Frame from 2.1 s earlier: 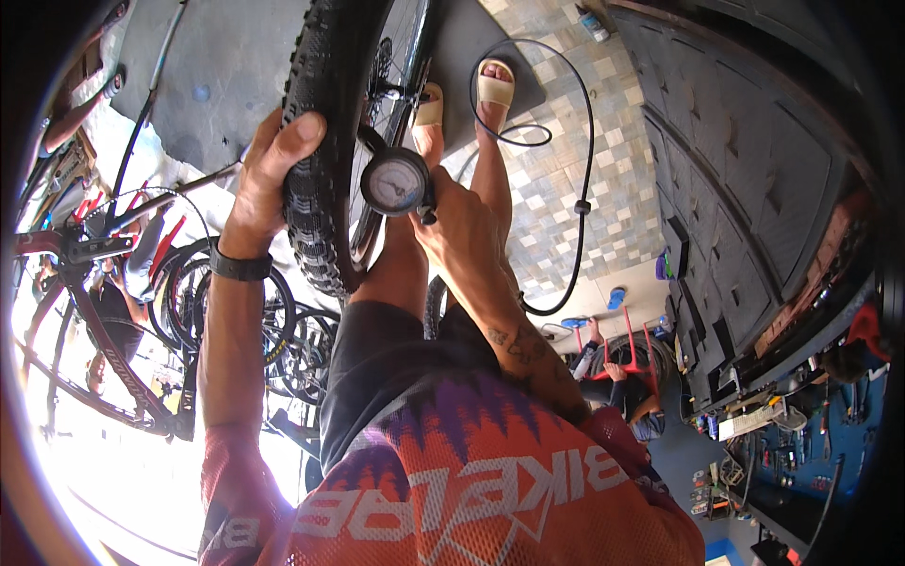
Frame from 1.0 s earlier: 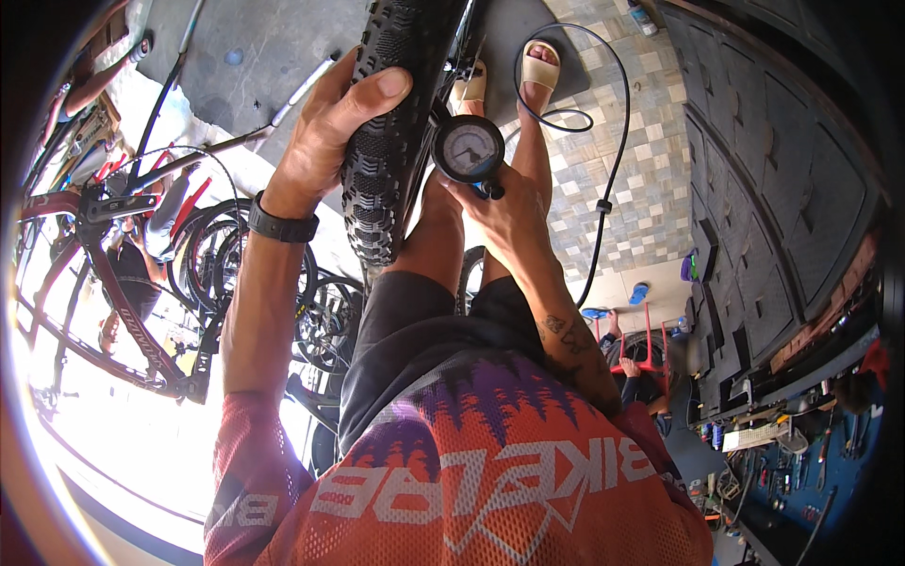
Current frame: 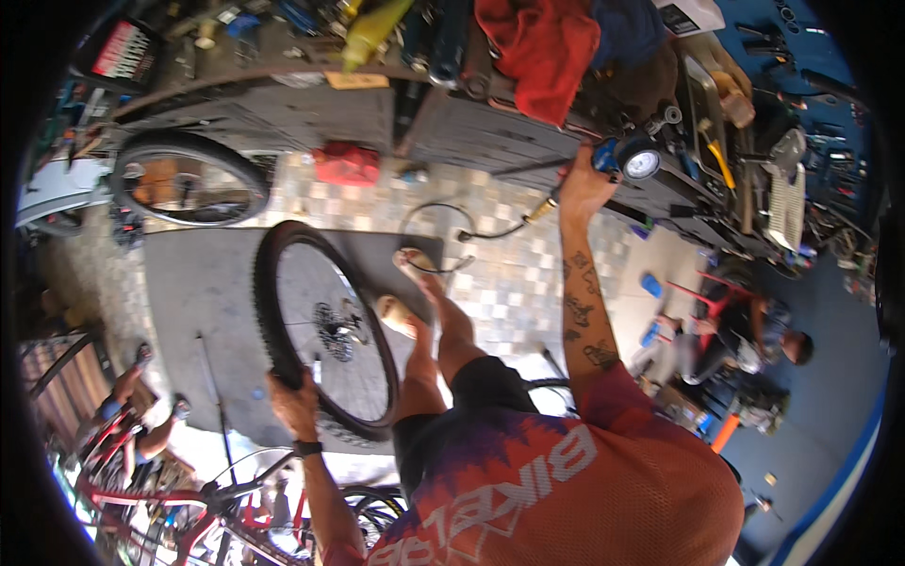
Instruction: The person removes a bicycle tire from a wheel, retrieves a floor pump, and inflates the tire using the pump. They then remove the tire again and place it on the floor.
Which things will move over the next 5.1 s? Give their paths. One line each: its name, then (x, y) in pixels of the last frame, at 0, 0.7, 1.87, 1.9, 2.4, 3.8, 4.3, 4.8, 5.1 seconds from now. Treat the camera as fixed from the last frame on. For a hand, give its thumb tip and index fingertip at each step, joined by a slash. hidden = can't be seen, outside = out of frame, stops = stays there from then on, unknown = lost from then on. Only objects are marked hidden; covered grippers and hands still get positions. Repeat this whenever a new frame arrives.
rear bicycle wheel with cassette and knobby tire: (328, 333) (136, 518) hidden hidden hidden (136, 535) (207, 540) (264, 358) (253, 353)
tire inflator with round gauge and hose: (629, 161) (596, 168) stops
right hand: (579, 136)/(584, 142) (504, 239)/(508, 242) unknown

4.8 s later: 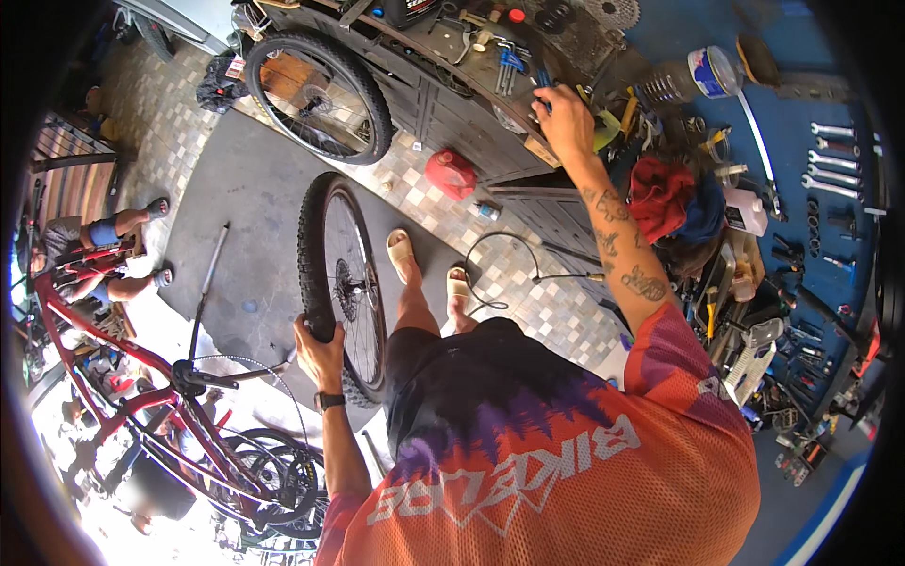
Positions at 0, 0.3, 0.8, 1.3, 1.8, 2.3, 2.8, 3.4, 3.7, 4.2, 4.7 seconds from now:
rear bicycle wheel with cassette and knobby tire: (344, 287) (325, 277) (283, 269) (160, 504) outside outside outside (337, 438) (336, 375) (381, 281) (341, 306)
small valve cap: hidden hidden hidden (298, 445) (192, 357) (143, 391) (141, 432) hidden hidden hidden hidden
left hand: (337, 324)/(303, 313) (323, 306)/(292, 298) (278, 340)/(233, 318) unknown
right hand: (534, 104)/(537, 95) (544, 105)/(544, 98) (541, 89)/(542, 95) (317, 456)/(278, 442) (233, 385)/(173, 321) (135, 363)/(146, 405) (118, 293)/(175, 489) (183, 420)/(227, 482) (426, 379)/(425, 379) (521, 344)/(530, 336) (491, 229)/(491, 223)

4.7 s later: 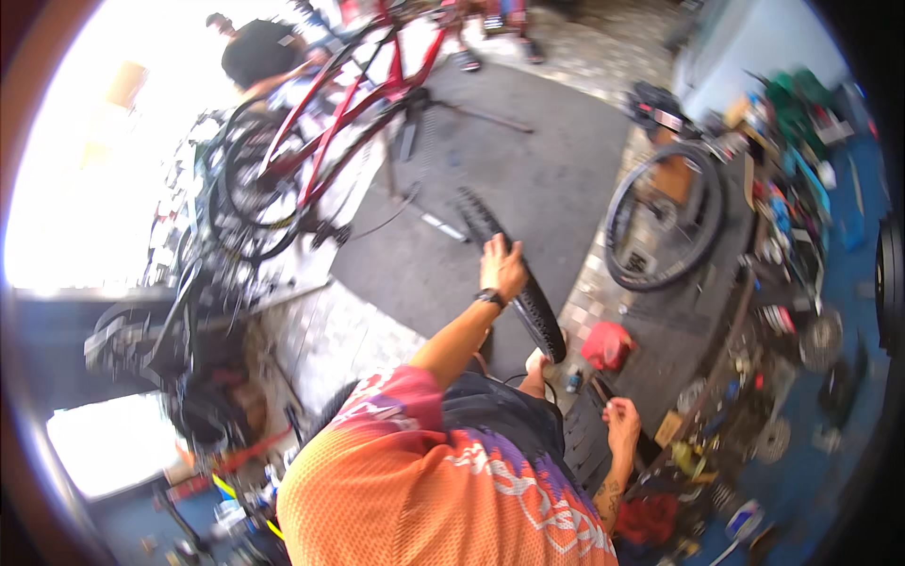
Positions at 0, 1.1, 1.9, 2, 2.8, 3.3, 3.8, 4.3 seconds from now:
rear bicycle wheel with cassette and knobby tire: (518, 279) (488, 268) (507, 293) (514, 296) (544, 299) (523, 295) (501, 290) (453, 302)
T-handle hex wrench: hidden hidden hidden hidden (752, 390) (414, 349) (317, 358) (249, 200)
left hand: (518, 262)/(516, 245) (256, 175)/(268, 163) (508, 305)/(475, 276) (511, 310)/(478, 279) (565, 336)/(566, 328) (428, 336)/(425, 328) (315, 342)/(319, 340) (250, 193)/(254, 187)
right hand: (607, 404)/(610, 402) (494, 300)/(514, 294) (668, 333)/(670, 341) (799, 366)/(796, 374) (739, 400)/(763, 392) (518, 366)/(503, 333) (534, 294)/(509, 278) (464, 350)/(466, 315)

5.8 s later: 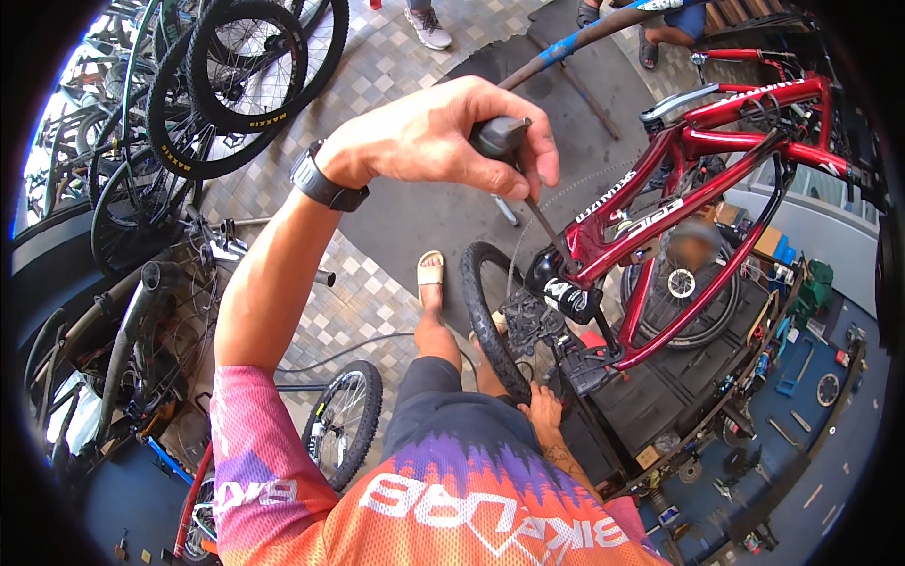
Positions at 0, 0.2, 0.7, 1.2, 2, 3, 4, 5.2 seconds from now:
rear bicycle wheel with cassette and knobby tire: (502, 325) (504, 324) (505, 324) (508, 324) (522, 336) (546, 362) stops
T-handle hex wrench: (509, 153) (504, 146) (516, 143) (529, 205) hidden hidden hidden hidden
left hand: (516, 194)/(536, 176) (517, 187)/(535, 172) (531, 189)/(539, 170) (510, 191)/(538, 174) (443, 318)/(439, 300) (469, 368)/(481, 335) (481, 356)/(499, 338) (494, 383)/(518, 362)
right hand: (519, 407)/(534, 383) (520, 409)/(535, 385) (518, 406)/(534, 383) (518, 393)/(537, 363) (530, 391)/(546, 364) (590, 396)/(607, 375) (587, 404)/(608, 379) (588, 403)/(618, 384)

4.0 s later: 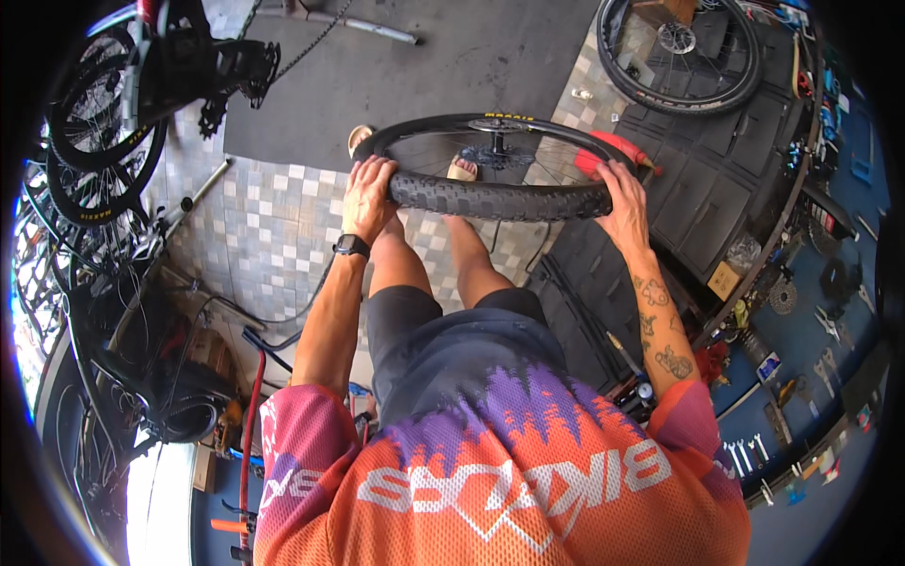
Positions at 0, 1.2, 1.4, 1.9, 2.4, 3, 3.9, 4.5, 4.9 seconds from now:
rear bicycle wheel with cassette and knobby tire: (495, 164) (489, 164) (452, 160) (469, 177) (477, 175) (426, 116) (445, 85) (453, 73) (457, 74)
front bicycle wheel with black tire: (677, 40) (677, 40) (677, 40) (677, 40) (677, 40) (677, 40) (670, 8) (627, 15) (620, 6)
left hand: (395, 194)/(398, 158) (404, 220)/(412, 173) (476, 228)/(485, 182) (402, 244)/(406, 198) (412, 242)/(407, 207) (395, 204)/(360, 177) (427, 154)/(395, 122) (434, 138)/(406, 101) (440, 144)/(411, 107)
right hand: (595, 210)/(605, 158) (600, 210)/(630, 167) (524, 230)/(550, 169) (524, 229)/(537, 190) (542, 207)/(581, 165) (703, 122)/(717, 134) (709, 3)/(728, 14) outside outside

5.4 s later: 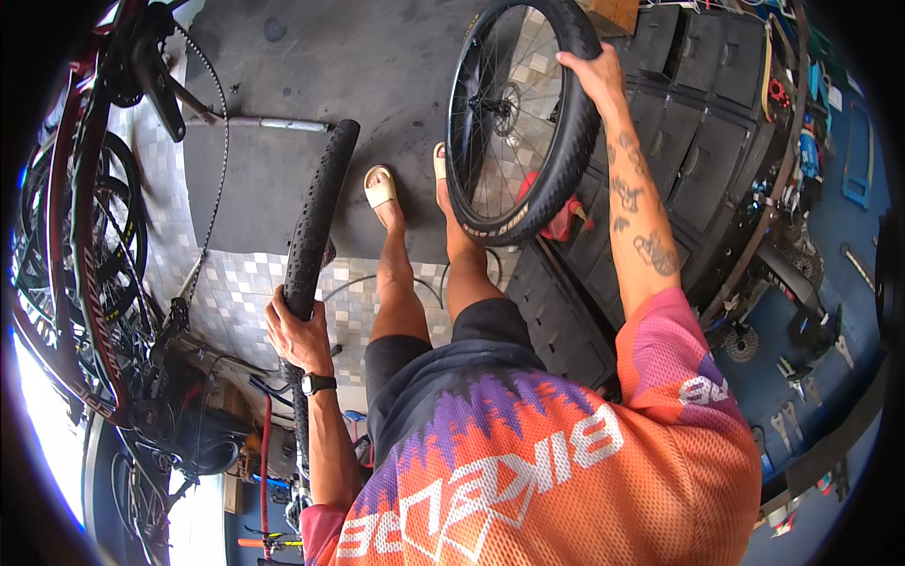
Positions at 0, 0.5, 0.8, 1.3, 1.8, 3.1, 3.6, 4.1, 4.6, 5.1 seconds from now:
rear bicycle wheel with cassette and knobby tire: (317, 226) (311, 219) (312, 219) (316, 218) (321, 222) (371, 115) stops
front bicycle wheel with black tire: (520, 113) (562, 74) (546, 80) (526, 74) (601, 52) (608, 84) stops
left hand: (311, 306)/(279, 287) (291, 290)/(261, 271) (295, 289)/(262, 271) (300, 289)/(269, 270) (309, 292)/(277, 273) (344, 169)/(287, 158) (343, 161)/(284, 147) (352, 161)/(293, 147) (361, 167)/(305, 146) (365, 162)/(310, 141)
right hand: (558, 54)/(594, 46) (597, 127)/(647, 114) (543, 189)/(588, 181) (560, 35)/(595, 18) (660, 68)/(690, 63) (407, 134)/(400, 149) (404, 131)/(403, 120) (393, 134)/(388, 139) stops

